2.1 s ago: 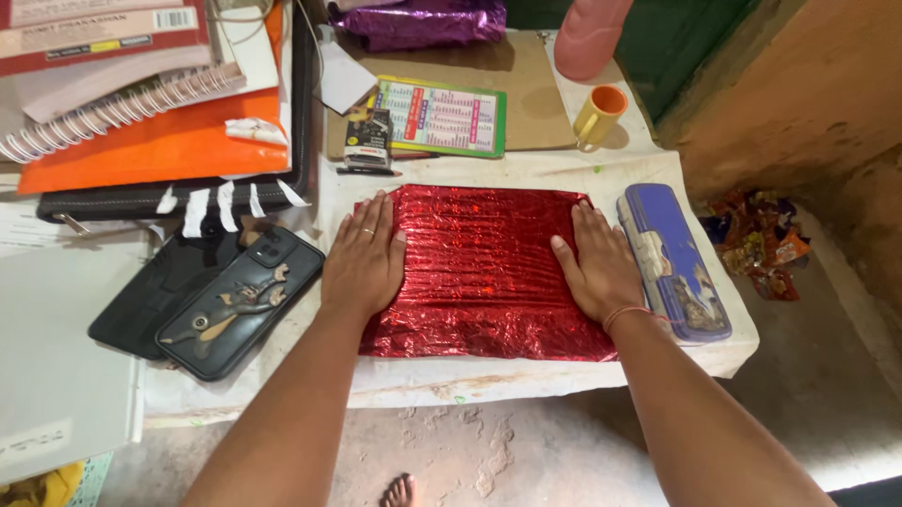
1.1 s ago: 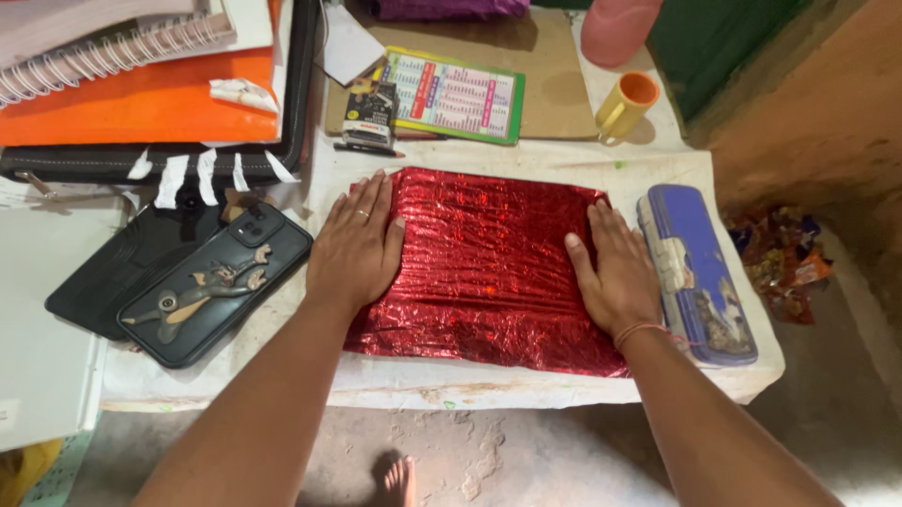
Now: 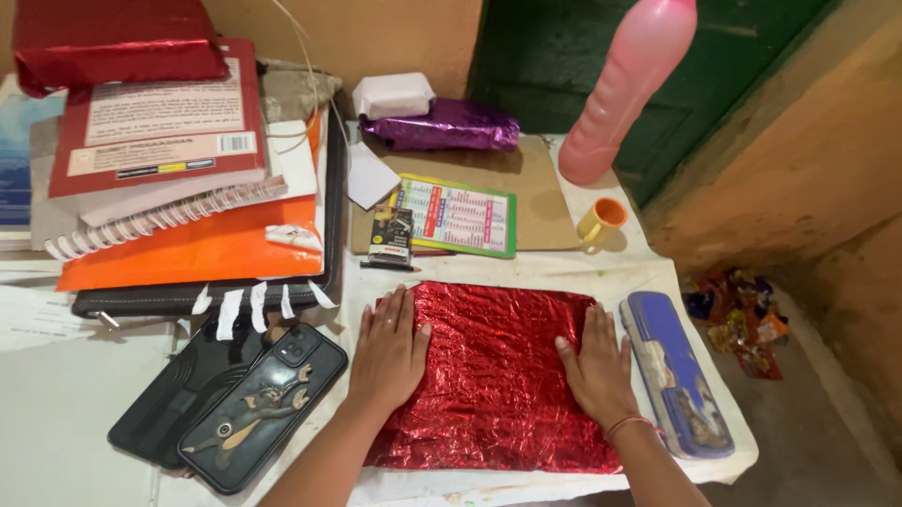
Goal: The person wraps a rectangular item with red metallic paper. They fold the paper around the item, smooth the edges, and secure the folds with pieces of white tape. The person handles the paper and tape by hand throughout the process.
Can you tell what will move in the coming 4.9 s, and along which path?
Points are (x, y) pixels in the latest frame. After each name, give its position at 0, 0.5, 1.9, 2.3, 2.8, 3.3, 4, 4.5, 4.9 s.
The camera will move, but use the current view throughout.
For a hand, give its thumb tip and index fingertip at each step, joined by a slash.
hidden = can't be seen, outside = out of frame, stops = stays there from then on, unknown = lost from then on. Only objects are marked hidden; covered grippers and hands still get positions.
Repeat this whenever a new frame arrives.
red metallic paper package: (496, 377) (508, 370) (511, 352) (508, 355) (510, 362) (512, 366) stops
left hand: (427, 325)/(406, 290) (457, 316)/(458, 280) (474, 304)/(482, 272) (443, 289)/(448, 251) (423, 295)/(425, 291) (414, 323)/(415, 320) (386, 388)/(383, 380) (368, 430)/(361, 425) (386, 416)/(364, 367)
right hand: (564, 338)/(597, 304) (560, 334)/(552, 290) (560, 283)/(559, 255) (570, 282)/(566, 266) (589, 295)/(590, 286) (606, 335)/(588, 328) (606, 344)/(592, 338) stops

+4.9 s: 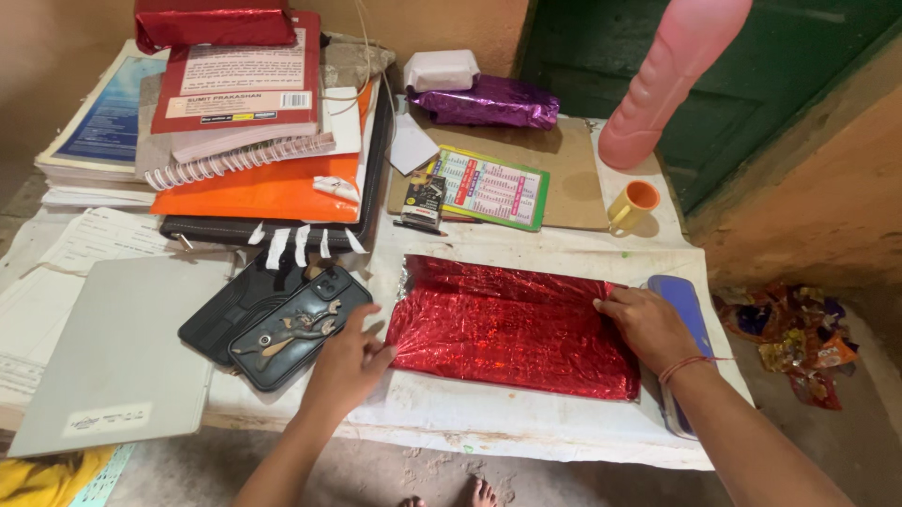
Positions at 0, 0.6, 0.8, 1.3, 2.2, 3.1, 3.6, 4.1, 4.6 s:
strip of white tape: (354, 242) (354, 242) (354, 242) (354, 242) (366, 245) (407, 264) (466, 285) stops
left hand: (395, 349)/(381, 307) (515, 323)/(485, 273) (496, 323)/(467, 276) (498, 323)/(468, 277) (468, 341)/(460, 283) (465, 349)/(452, 296) (469, 334)/(442, 273) (466, 329)/(436, 274) (468, 330)/(429, 270)
right hand: (618, 314)/(600, 305) (621, 316)/(600, 306) (617, 313)/(610, 304) (560, 304)/(587, 270) (380, 240)/(390, 247) (412, 257)/(422, 248) (475, 291)/(486, 290) (471, 290)/(482, 290) (467, 287)/(479, 291)

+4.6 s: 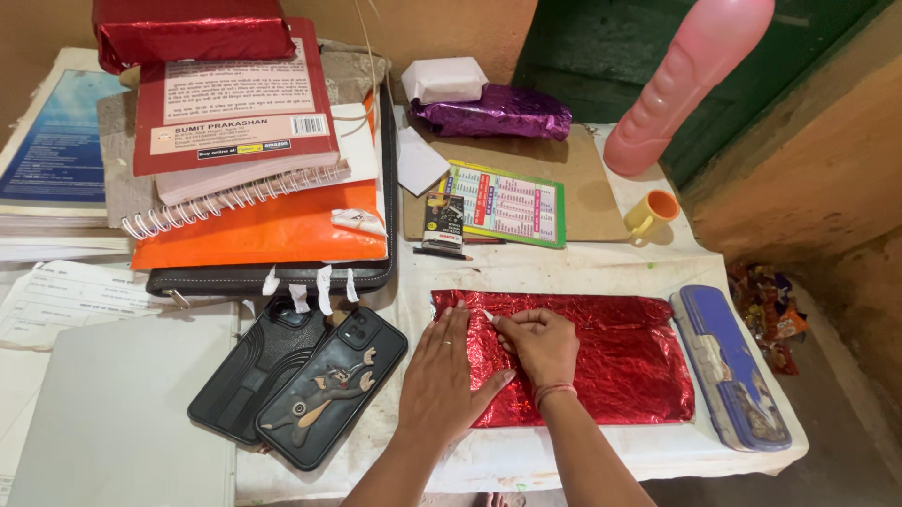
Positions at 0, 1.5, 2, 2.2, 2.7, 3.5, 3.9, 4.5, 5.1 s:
strip of white tape: (490, 317) (496, 324) (500, 333) (502, 335) hidden hidden (505, 327) stops
strip of white tape: (351, 286) (351, 286) (351, 286) (351, 286) (351, 286) (578, 324) (624, 319) (611, 319) (613, 327)
left hand: (512, 371)/(459, 306) (512, 375)/(487, 316) (515, 380)/(486, 318) (513, 378)/(486, 317) (404, 375)/(391, 338) (516, 344)/(519, 317) (617, 369)/(594, 315) (634, 365)/(606, 313) (636, 361)/(606, 311)
right hand: (497, 319)/(507, 321) (499, 322)/(508, 329) (503, 335)/(525, 348) (512, 344)/(535, 357) (421, 317)/(432, 326) (581, 331)/(573, 337) (624, 325)/(619, 338) (609, 322)/(616, 343) (609, 333)/(632, 361)

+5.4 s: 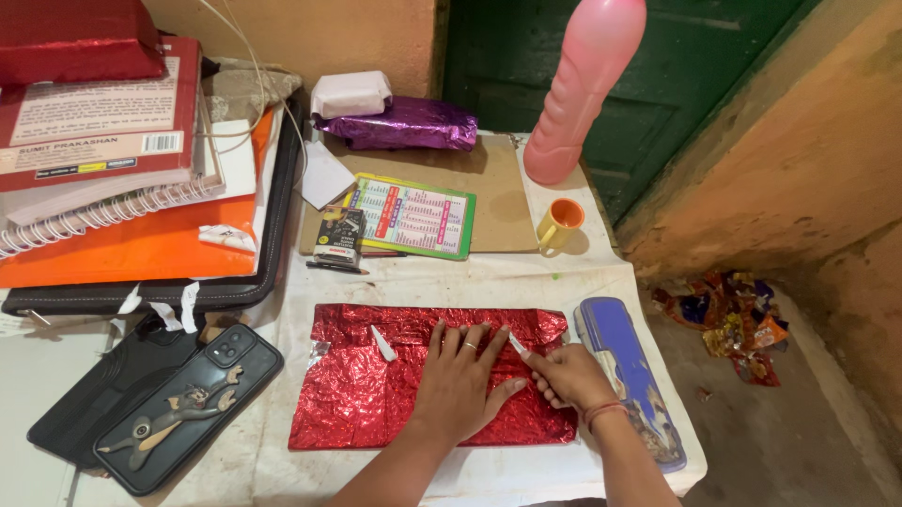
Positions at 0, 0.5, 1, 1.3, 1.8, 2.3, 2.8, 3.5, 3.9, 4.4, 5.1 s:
red metallic paper package: (437, 377) (437, 375) (442, 386) (438, 390) (461, 379) (455, 365) (456, 364) (461, 370) (460, 361) (461, 262) (428, 255)
strip of white tape: (383, 345) (391, 384) (399, 425) (397, 432) (435, 457) (436, 448) (438, 446) (442, 451) (443, 442) (422, 322) (377, 317)
strip of white tape: (517, 345) (512, 336) (446, 293) (442, 299) (425, 308) (419, 301) (421, 303) (427, 307) (426, 302) (420, 231) (409, 215)
left hand: (521, 381)/(501, 326) (440, 294)/(425, 285) (375, 361)/(352, 375) (388, 336)/(380, 348) (395, 299)/(387, 300) (401, 276)/(409, 280) (408, 281)/(412, 276) (421, 287)/(422, 279) (412, 279)/(390, 267) (383, 224)/(375, 197) (374, 191)/(378, 176)
right hand: (524, 354)/(541, 381) (556, 449)/(563, 480) (540, 341)/(542, 327) (519, 327)/(531, 325) (513, 303)/(505, 304) (499, 282)/(490, 286) (497, 280)/(491, 279) (495, 281)/(486, 278) (498, 284)/(506, 262) (556, 228)/(570, 208) (552, 183)/(555, 160)

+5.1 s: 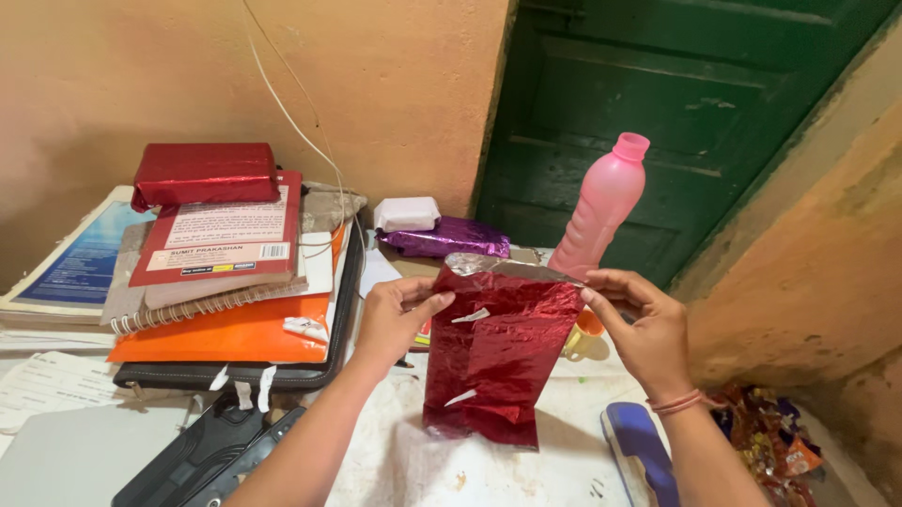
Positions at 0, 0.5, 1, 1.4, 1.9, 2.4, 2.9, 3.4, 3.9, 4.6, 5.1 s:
right hand: (588, 295)/(590, 279) (593, 293)/(589, 281) (595, 293)/(585, 276) (585, 315)/(601, 290) (581, 312)/(596, 297) (576, 319)/(588, 303) (577, 312)/(583, 298) (588, 294)/(599, 275) (485, 292)/(486, 275) (467, 307)/(472, 280) (470, 302)/(463, 266)

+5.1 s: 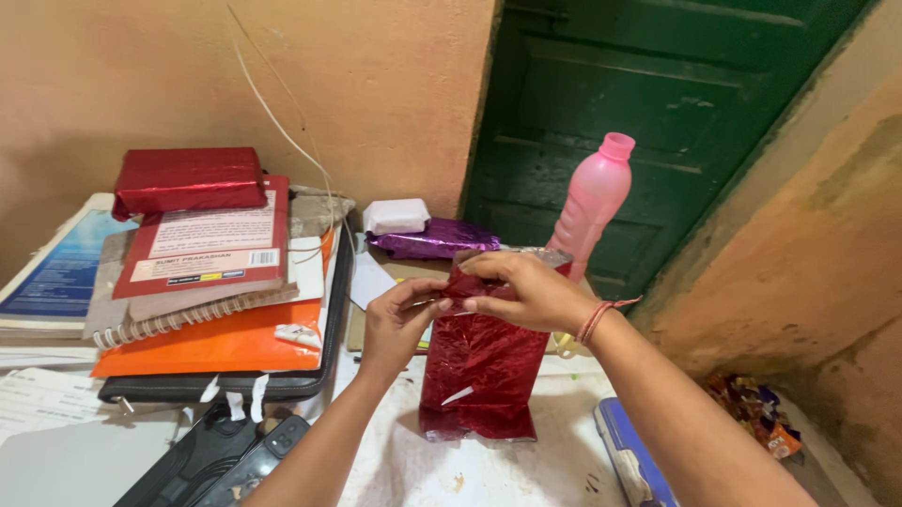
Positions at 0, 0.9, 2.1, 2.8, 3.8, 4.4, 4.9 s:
strip of white tape: (459, 313) (476, 314) (472, 318) (473, 317) (480, 314) stops
right hand: (469, 305)/(461, 270) (479, 274)/(466, 254) (489, 296)/(482, 285) (473, 289)/(463, 271) (473, 279)/(465, 269) (490, 259)/(492, 247) (566, 315)/(573, 299)

